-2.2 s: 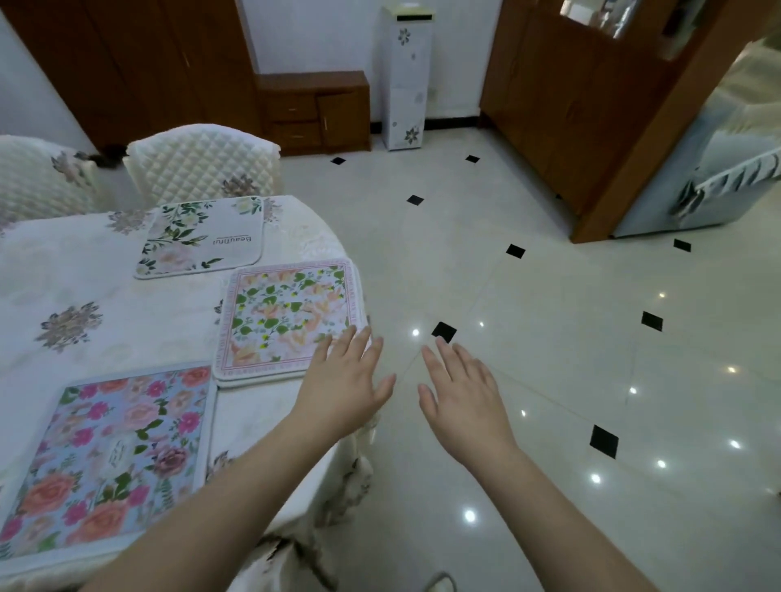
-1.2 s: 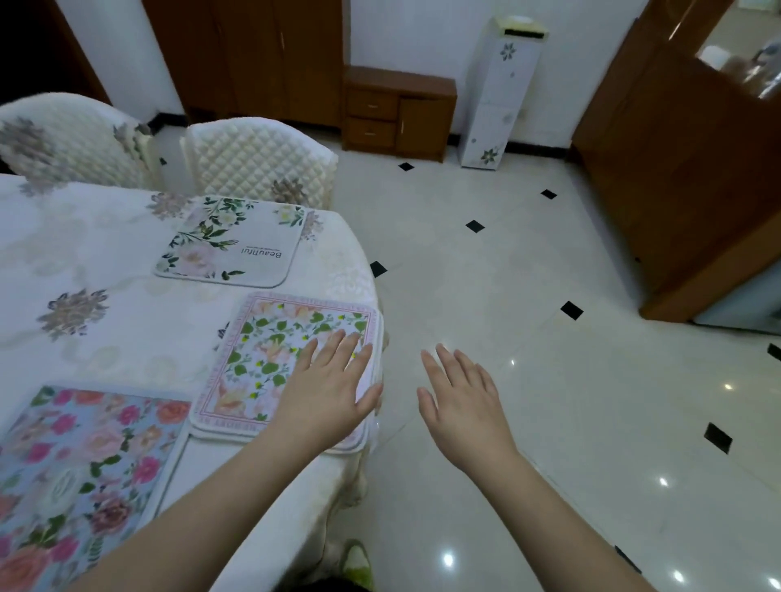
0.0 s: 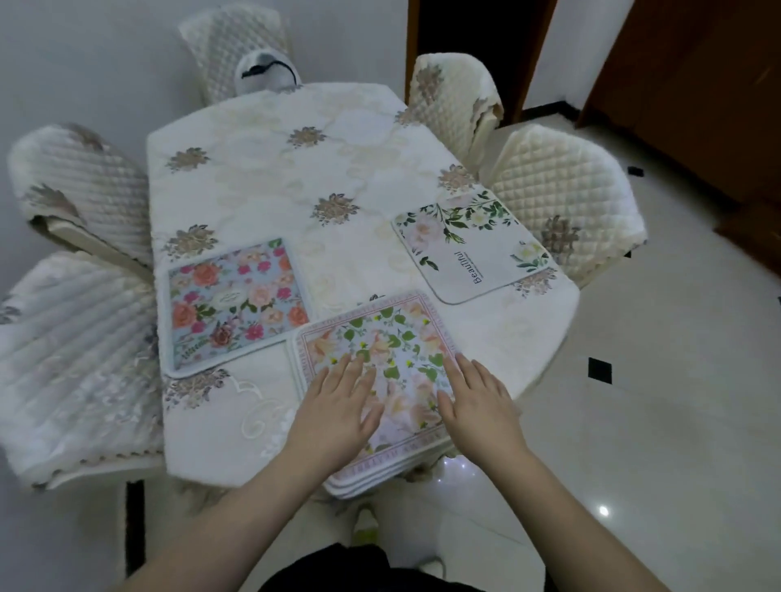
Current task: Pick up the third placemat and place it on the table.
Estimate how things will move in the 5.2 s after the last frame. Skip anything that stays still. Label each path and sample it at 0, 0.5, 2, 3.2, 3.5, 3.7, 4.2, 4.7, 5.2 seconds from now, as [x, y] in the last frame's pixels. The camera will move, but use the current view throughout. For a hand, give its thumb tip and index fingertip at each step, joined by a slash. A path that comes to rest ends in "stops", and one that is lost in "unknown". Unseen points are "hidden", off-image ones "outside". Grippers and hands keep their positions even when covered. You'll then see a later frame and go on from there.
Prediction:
pink-bordered placemat with peach flowers and green leaves: [382, 376] [382, 376] [387, 371] [503, 338] [613, 338] [684, 342] [757, 316] [752, 233] [770, 183]
left hand: [380, 400]/[372, 360] [340, 388]/[331, 357] [313, 382]/[316, 380] [413, 326]/[409, 305] [517, 316]/[518, 297] [585, 313]/[585, 292] [661, 283]/[658, 261] [670, 209]/[681, 188] [690, 166]/[695, 153]
right hand: [442, 386]/[448, 351] [413, 365]/[417, 331] [444, 344]/[444, 331] [586, 347]/[597, 320] [706, 356]/[718, 329] outside outside outside outside

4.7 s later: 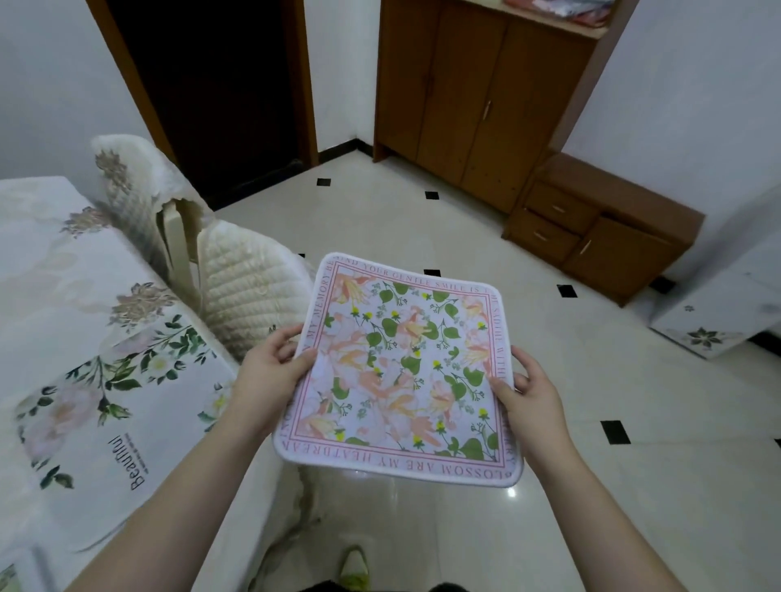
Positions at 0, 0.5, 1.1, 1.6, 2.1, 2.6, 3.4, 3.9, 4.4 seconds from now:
pink-bordered placemat with peach flowers and green leaves: [404, 361] [433, 272] [438, 196] [379, 156] [342, 125] [303, 94] [172, 66] [125, 65] [78, 78]
left hand: [315, 350]/[312, 325] [357, 266]/[357, 251] [375, 200]/[372, 189] [325, 165]/[322, 152] [297, 135]/[292, 128] [266, 111]/[261, 96] [136, 89]/[123, 78] [106, 92]/[90, 84] [73, 104]/[58, 101]
right hand: [490, 376]/[505, 346] [502, 280]/[510, 257] [491, 192]/[493, 175] [422, 148]/[421, 134] [378, 114]/[375, 102] [329, 81]/[323, 68] [196, 49]/[183, 35] [137, 49]/[121, 30] [77, 53]/[54, 48]

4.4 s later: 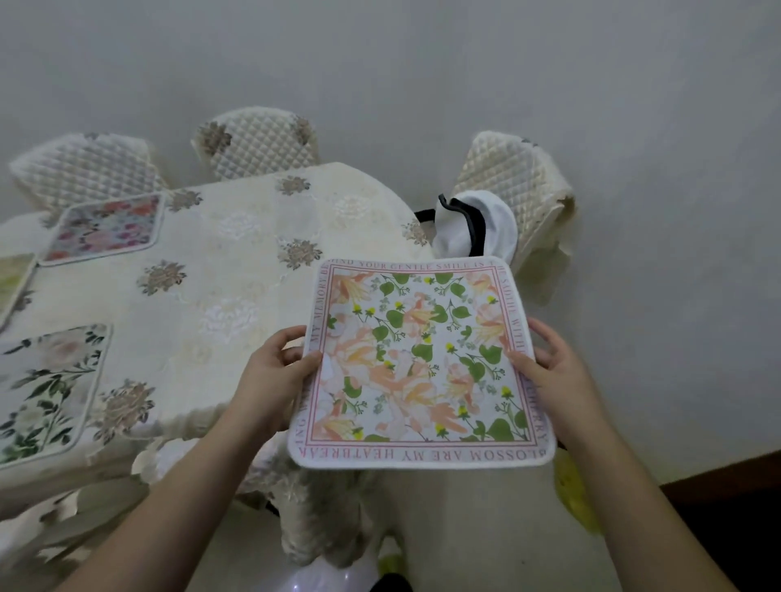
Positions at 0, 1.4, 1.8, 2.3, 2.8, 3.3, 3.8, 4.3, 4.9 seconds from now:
pink-bordered placemat with peach flowers and green leaves: [419, 352] [395, 265] [346, 280] [300, 291] [263, 318] [267, 327] stops
left hand: [318, 347]/[315, 330] [343, 288]/[331, 283] [304, 318]/[293, 315] [282, 341]/[268, 339] [265, 372]/[254, 380] [269, 378]/[261, 383] [268, 375]/[268, 381] [257, 373]/[255, 389] [226, 351]/[193, 367]
right hand: [503, 349]/[520, 317] [441, 233]/[433, 216] [377, 236]/[365, 224] [311, 246]/[295, 239] [259, 269]/[242, 269] [265, 278]/[250, 280] [257, 279]/[241, 276] [223, 320]/[200, 322] [223, 317]/[200, 317]

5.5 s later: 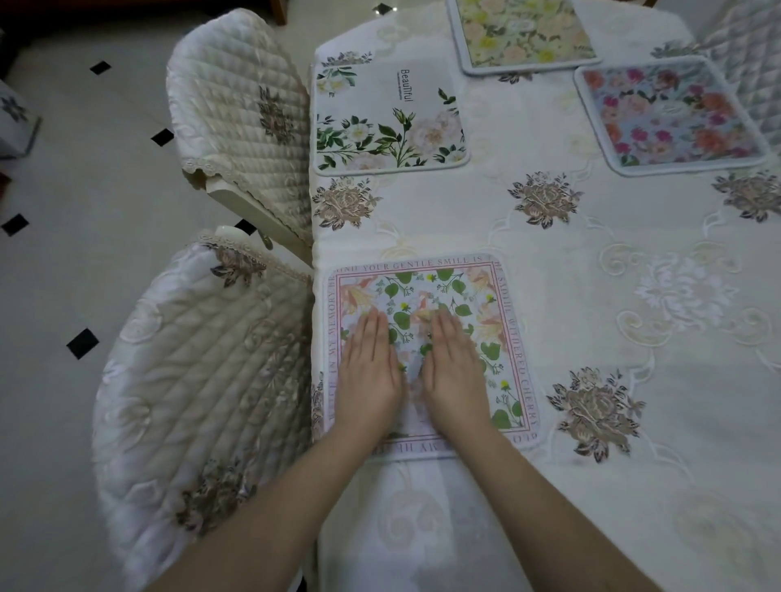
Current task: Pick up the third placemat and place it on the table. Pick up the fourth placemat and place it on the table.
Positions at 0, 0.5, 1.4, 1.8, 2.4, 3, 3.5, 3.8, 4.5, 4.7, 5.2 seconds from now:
left hand: [388, 349]/[377, 314] [382, 393]/[372, 349] [348, 448]/[336, 388] [154, 562]/[152, 471] outside outside outside outside outside outside outside
right hand: [432, 355]/[437, 318] [471, 376]/[486, 339] [460, 443]/[463, 401] [291, 547]/[309, 469] outside outside outside outside outside outside/[4, 83] outside/[13, 1]

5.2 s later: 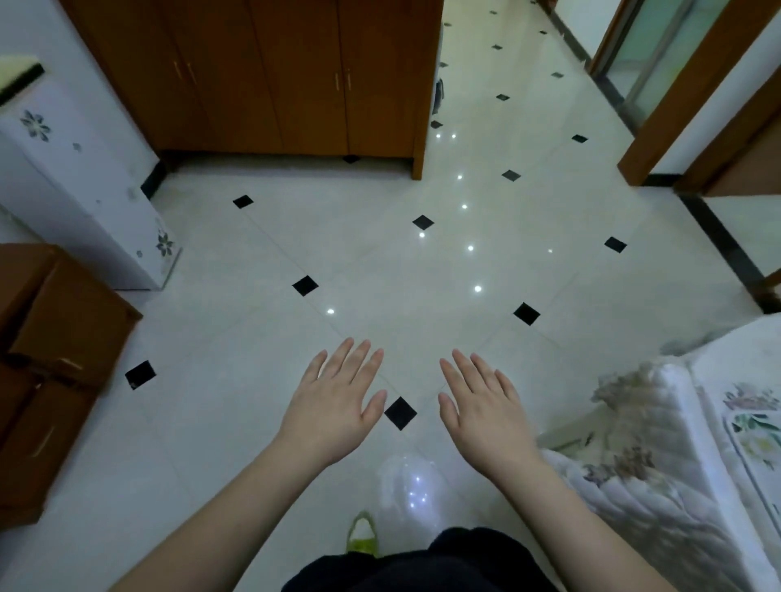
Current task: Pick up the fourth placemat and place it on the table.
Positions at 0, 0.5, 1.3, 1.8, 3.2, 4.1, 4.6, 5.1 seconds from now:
left hand: [382, 386]/[377, 341] [485, 255]/[487, 230] [620, 156]/[631, 142] [709, 144]/[729, 136] outside outside outside outside
right hand: [443, 391]/[445, 354] [525, 283]/[534, 264] [652, 182]/[663, 173] [726, 168]/[745, 167] outside outside outside outside

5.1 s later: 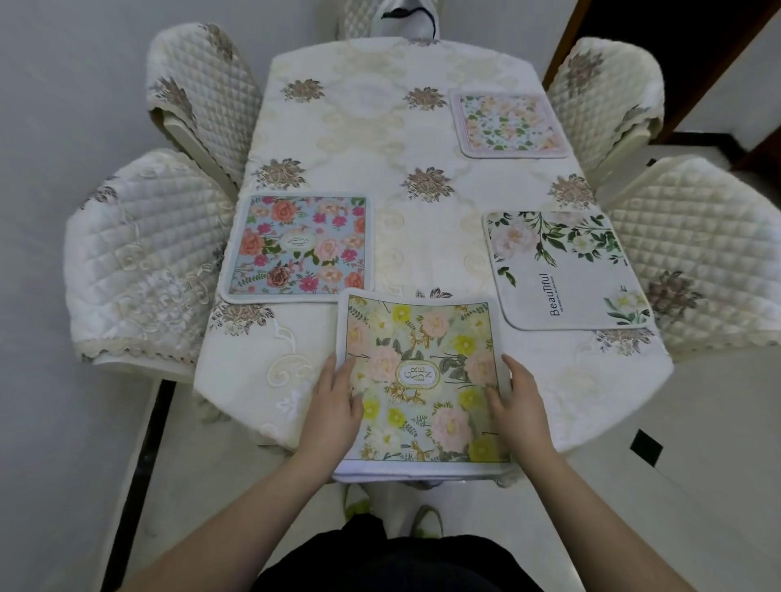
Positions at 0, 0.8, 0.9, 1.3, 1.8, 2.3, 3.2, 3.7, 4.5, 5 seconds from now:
yellow-green floral placemat: [417, 373] [395, 374] [380, 377] [241, 420] outside outside outside outside outside [43, 50]
left hand: [357, 390]/[351, 355] [311, 392]/[304, 363] [298, 405]/[284, 376] [130, 471]/[116, 436] outside outside outside outside outside outside
right hand: [488, 387]/[505, 356] [481, 378]/[481, 336] [463, 378]/[462, 334] [339, 405]/[331, 361] [110, 488]/[90, 449] [93, 388]/[80, 349] [12, 240]/[6, 203] [16, 187]/[3, 148] [65, 82]/[69, 52] [111, 62]/[117, 37]

